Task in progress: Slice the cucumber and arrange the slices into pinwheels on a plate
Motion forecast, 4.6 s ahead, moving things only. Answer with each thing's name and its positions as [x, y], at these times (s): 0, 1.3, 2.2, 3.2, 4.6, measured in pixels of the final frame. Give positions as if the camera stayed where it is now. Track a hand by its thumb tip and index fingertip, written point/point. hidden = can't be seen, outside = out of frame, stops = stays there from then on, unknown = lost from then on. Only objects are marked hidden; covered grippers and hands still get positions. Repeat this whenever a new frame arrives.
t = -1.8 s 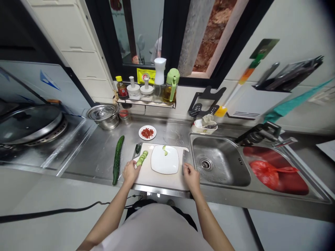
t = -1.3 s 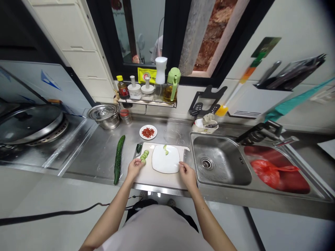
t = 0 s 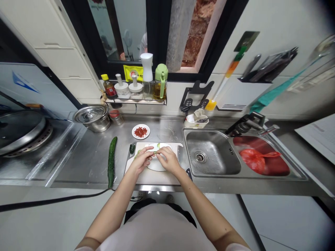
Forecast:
thin cucumber slice: [155, 153] [155, 150] [159, 149] stops
left hand: [154, 152]/[154, 147] [157, 152]/[154, 143] [159, 150]/[156, 147] [156, 148]/[156, 147] [159, 147]/[157, 147]
right hand: [157, 154]/[155, 155] [157, 152]/[158, 155] [162, 150]/[162, 151] [163, 146]/[162, 146] [165, 146]/[166, 147]

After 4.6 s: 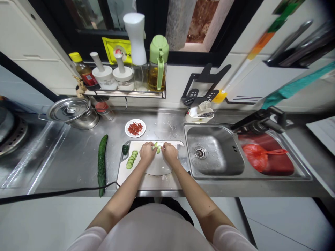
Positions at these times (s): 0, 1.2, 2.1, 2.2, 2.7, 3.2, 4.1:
left hand: [156, 147]/[154, 147] [156, 147]/[154, 146] [149, 148]/[147, 147] [146, 151]/[145, 150] [132, 167]/[132, 165] [131, 171]/[130, 168] [130, 168]/[128, 166]
right hand: [162, 147]/[164, 147] [163, 146]/[165, 147] [168, 148]/[168, 150] [169, 150]/[169, 152] [173, 165]/[171, 167] [172, 171]/[170, 172] [169, 172]/[167, 172]

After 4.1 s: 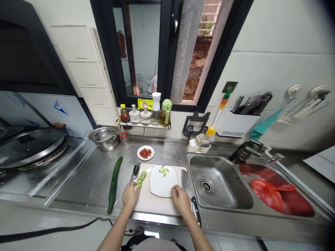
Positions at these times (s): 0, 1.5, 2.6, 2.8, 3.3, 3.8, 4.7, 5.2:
thin cucumber slice: [139, 187] [149, 174] [158, 167] [158, 168] [158, 167] [158, 166] [163, 175] [168, 182]
left hand: [139, 186]/[136, 185] [150, 172]/[148, 170] [155, 162]/[157, 165] [156, 165]/[157, 164] [158, 168]/[155, 160] [159, 168]/[154, 159] [163, 171]/[159, 162] [169, 178]/[165, 171]
right hand: [174, 189]/[172, 191] [158, 177]/[156, 177] [161, 165]/[161, 167] [161, 167]/[160, 168] [160, 171]/[159, 171] [160, 171]/[159, 173] [165, 173]/[164, 177] [170, 181]/[169, 184]

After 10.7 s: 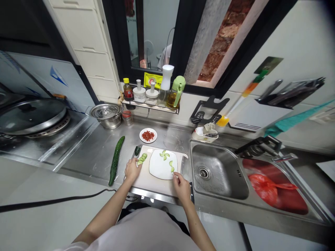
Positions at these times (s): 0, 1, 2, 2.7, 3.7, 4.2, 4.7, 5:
thin cucumber slice: [139, 162] [156, 162] [166, 155] [166, 157] [165, 159] [165, 156] [163, 156] [162, 156]
left hand: [140, 164]/[138, 161] [156, 160]/[152, 156] [165, 155]/[163, 153] [163, 158]/[163, 155] [166, 159]/[163, 155] [166, 157]/[162, 154] [163, 159]/[160, 150] [163, 158]/[158, 148]
right hand: [175, 175]/[173, 174] [164, 167]/[163, 164] [168, 154]/[168, 157] [168, 155]/[168, 158] [166, 158]/[166, 161] [166, 157]/[166, 160] [165, 159]/[164, 163] [164, 159]/[163, 162]

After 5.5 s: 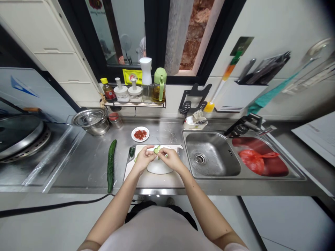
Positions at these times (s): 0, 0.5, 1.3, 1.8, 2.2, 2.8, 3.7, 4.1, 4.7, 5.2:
thin cucumber slice: [156, 151] [161, 153] [166, 158] stops
left hand: [158, 154]/[154, 147] [163, 155]/[160, 152] [165, 160]/[164, 160] [164, 160]/[162, 160] [166, 159]/[165, 159] [166, 158]/[165, 159] [164, 157]/[163, 157] [166, 160]/[165, 159] stops
right hand: [159, 154]/[158, 156] [164, 154]/[162, 156] [169, 157]/[168, 159] [169, 156]/[169, 157] [172, 155]/[171, 156] [172, 155]/[172, 155] [175, 154]/[174, 155] [172, 160]/[172, 160] stops

